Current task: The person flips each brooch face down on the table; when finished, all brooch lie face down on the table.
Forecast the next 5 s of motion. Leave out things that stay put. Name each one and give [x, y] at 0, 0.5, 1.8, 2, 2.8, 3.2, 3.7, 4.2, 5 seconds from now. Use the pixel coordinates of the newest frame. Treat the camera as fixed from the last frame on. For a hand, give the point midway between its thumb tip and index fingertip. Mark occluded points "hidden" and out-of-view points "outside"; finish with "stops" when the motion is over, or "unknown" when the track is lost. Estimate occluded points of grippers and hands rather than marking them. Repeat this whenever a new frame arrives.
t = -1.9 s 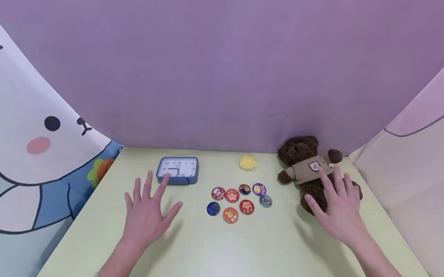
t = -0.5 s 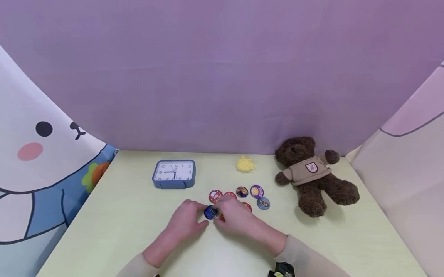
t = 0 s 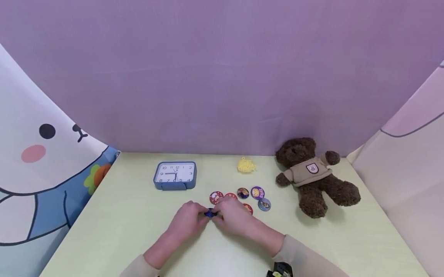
orange round brooch: [227, 221] [227, 221] [227, 221] [227, 221] [229, 221] [230, 221] [230, 207] [231, 204] [226, 218]
left hand: [207, 216] [207, 204] [205, 210] [208, 211] [227, 223] [227, 222] [227, 207] [229, 205] [224, 219]
right hand: [210, 216] [212, 204] [212, 210] [218, 208] [232, 220] [232, 222] [232, 210] [232, 202] [226, 219]

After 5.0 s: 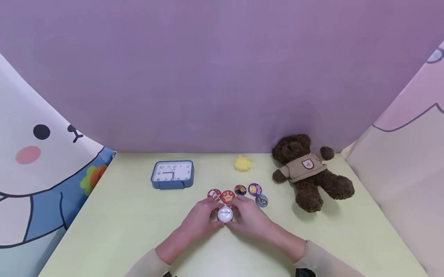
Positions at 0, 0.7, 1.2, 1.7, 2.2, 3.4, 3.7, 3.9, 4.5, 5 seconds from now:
red brooch with white figure: [214, 195] [214, 195] [214, 195] [214, 196] [214, 194] [213, 185] [212, 188] [210, 188] [208, 190] [209, 193]
left hand: [222, 217] [221, 221] [211, 203] [211, 200] [211, 196] [209, 187] [208, 190] stops
right hand: [225, 216] [223, 223] [225, 202] [218, 198] [215, 196] [215, 187] [213, 189] [212, 190] [210, 192] [219, 186]

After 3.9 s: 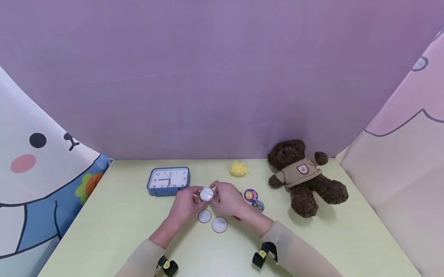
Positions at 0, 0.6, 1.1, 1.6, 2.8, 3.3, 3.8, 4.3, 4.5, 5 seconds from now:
red brooch with yellow star: [222, 202] [222, 202] [222, 202] [222, 202] [222, 195] [223, 186] [222, 188] [221, 193] [221, 198] [220, 205]
left hand: [203, 196] [202, 198] [203, 198] [216, 203] [220, 197] [217, 187] [218, 189] [218, 195] [219, 200] [217, 208]
right hand: [208, 195] [206, 197] [215, 192] [230, 201] [226, 197] [227, 186] [225, 185] [224, 194] [223, 199] [222, 206]

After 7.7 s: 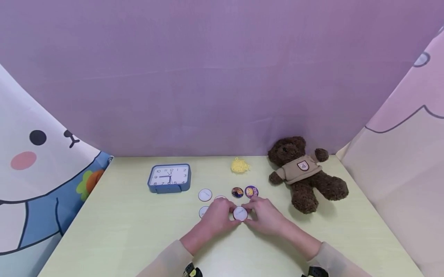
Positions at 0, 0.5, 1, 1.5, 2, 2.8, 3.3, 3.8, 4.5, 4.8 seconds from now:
dark multicolored picture brooch: [237, 192] [237, 192] [238, 192] [238, 186] [237, 186] [233, 209] [235, 194] stops
purple and yellow brooch: [251, 192] [251, 192] [251, 192] [251, 192] [251, 192] [251, 192] [251, 192] [251, 192] [250, 180] [243, 178]
left hand: [238, 217] [233, 194] [235, 194] [233, 183] [232, 183] [232, 213] [234, 191] [245, 193] [244, 177] [239, 178]
right hand: [240, 215] [243, 193] [239, 193] [240, 185] [238, 187] [242, 196] [250, 190] [258, 190] [253, 182] [247, 178]

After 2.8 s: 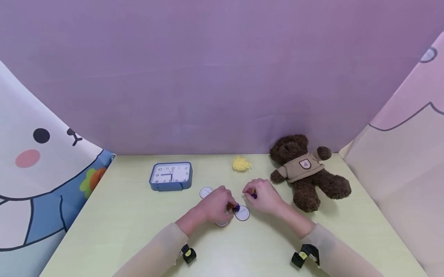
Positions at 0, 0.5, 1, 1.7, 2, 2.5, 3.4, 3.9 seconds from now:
dark multicolored picture brooch: [234, 208] [236, 192] [236, 193] [237, 195] [237, 195] [237, 195] hidden hidden
purple and yellow brooch: [253, 192] [253, 192] [252, 191] [250, 178] [244, 176] [236, 179] stops
left hand: [233, 211] [235, 189] [246, 191] [245, 176] [240, 176] [233, 183] [255, 194] [257, 203]
right hand: [243, 194] [252, 189] [260, 189] [255, 180] [248, 176] [240, 181] [262, 193] [263, 204]

